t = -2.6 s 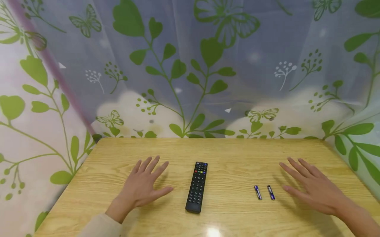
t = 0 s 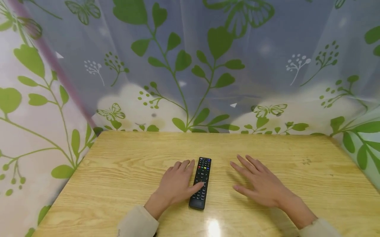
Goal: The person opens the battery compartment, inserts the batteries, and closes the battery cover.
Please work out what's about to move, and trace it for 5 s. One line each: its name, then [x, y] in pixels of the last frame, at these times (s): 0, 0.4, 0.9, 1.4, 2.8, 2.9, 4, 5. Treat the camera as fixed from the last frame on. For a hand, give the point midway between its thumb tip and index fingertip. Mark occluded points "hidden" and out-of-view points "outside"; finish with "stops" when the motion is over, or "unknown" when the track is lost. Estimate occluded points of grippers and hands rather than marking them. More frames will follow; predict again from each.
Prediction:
black remote control: [201, 182] [201, 182] [201, 182] [202, 183] [199, 180] [200, 179] [201, 166] [190, 167]
black battery cover: hidden hidden hidden hidden hidden hidden [205, 185] [196, 185]
left hand: [198, 169] [199, 171] [202, 172] [204, 172] [203, 168] [204, 165] [199, 150] [190, 147]

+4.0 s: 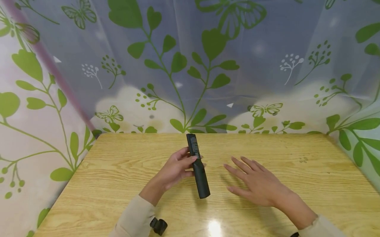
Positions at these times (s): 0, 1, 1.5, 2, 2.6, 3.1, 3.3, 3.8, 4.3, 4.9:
black remote control: [198, 166] [187, 167] [187, 166] [185, 165] [186, 163] [188, 163] [188, 164] [191, 164] [192, 164] [194, 166]
black battery cover: [202, 185] [194, 185] [195, 185] [193, 184] [195, 182] [196, 182] [197, 183] stops
left hand: [196, 150] [187, 147] [188, 146] [186, 148] [187, 145] [188, 146] [189, 146] [192, 148] [194, 149] [199, 154]

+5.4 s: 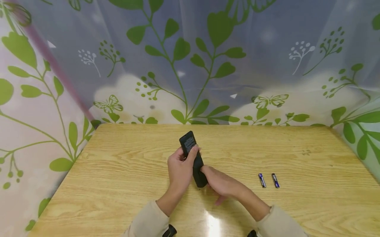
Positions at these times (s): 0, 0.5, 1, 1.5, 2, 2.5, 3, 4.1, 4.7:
black battery cover: [201, 178] [202, 179] [205, 176] [204, 176] [205, 177] [205, 178] [205, 176] [262, 154] [296, 159]
left hand: [197, 145] [191, 142] [190, 141] [189, 141] [190, 142] stops
right hand: [199, 168] [202, 163] [202, 168] [200, 168] [201, 169] [202, 170] [202, 169] [257, 149] [286, 152]

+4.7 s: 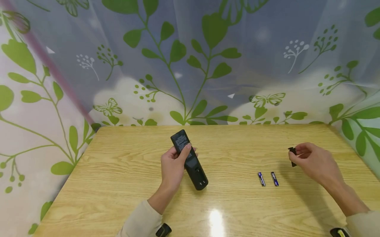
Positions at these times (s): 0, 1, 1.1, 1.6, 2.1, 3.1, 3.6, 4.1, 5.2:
black battery cover: [293, 157] [298, 167] stops
blue and silver battery: [261, 179] [261, 179] [261, 179] [261, 179] [261, 179] [259, 175] [258, 174] [250, 167] [201, 178]
right hand: [285, 151] [289, 160] [289, 161] [288, 160] [276, 157] [253, 175] [253, 173] [245, 166] [200, 177]

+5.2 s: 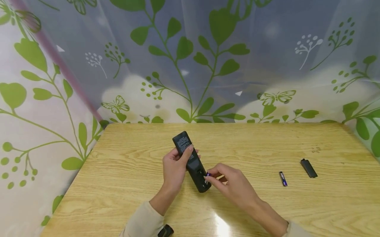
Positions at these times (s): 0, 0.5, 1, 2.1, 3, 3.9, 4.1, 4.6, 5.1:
black remote control: [192, 162] [193, 162] [194, 163] [193, 161] [188, 156] stops
blue and silver battery: [207, 177] [204, 180] [206, 182] [206, 178] [202, 171] [198, 171] stops
left hand: [192, 144] [194, 144] [194, 144] [194, 143] [189, 139] [185, 141] stops
right hand: [206, 175] [201, 178] [201, 178] [203, 175] [200, 173] [200, 174] [206, 171] [235, 162] [267, 155]

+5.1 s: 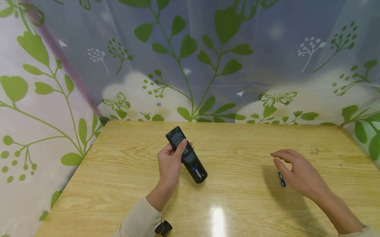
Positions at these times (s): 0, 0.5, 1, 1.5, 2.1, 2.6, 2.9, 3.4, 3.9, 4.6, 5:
blue and silver battery: [282, 180] [282, 180] [282, 180] [280, 177] [278, 177] [276, 176] [270, 174] [258, 175] [247, 176] [229, 174] [215, 178]
right hand: [267, 156] [278, 162] [278, 171] [275, 180] [275, 180] [273, 178] [267, 175] [258, 176] [246, 172] [227, 170] [215, 177]

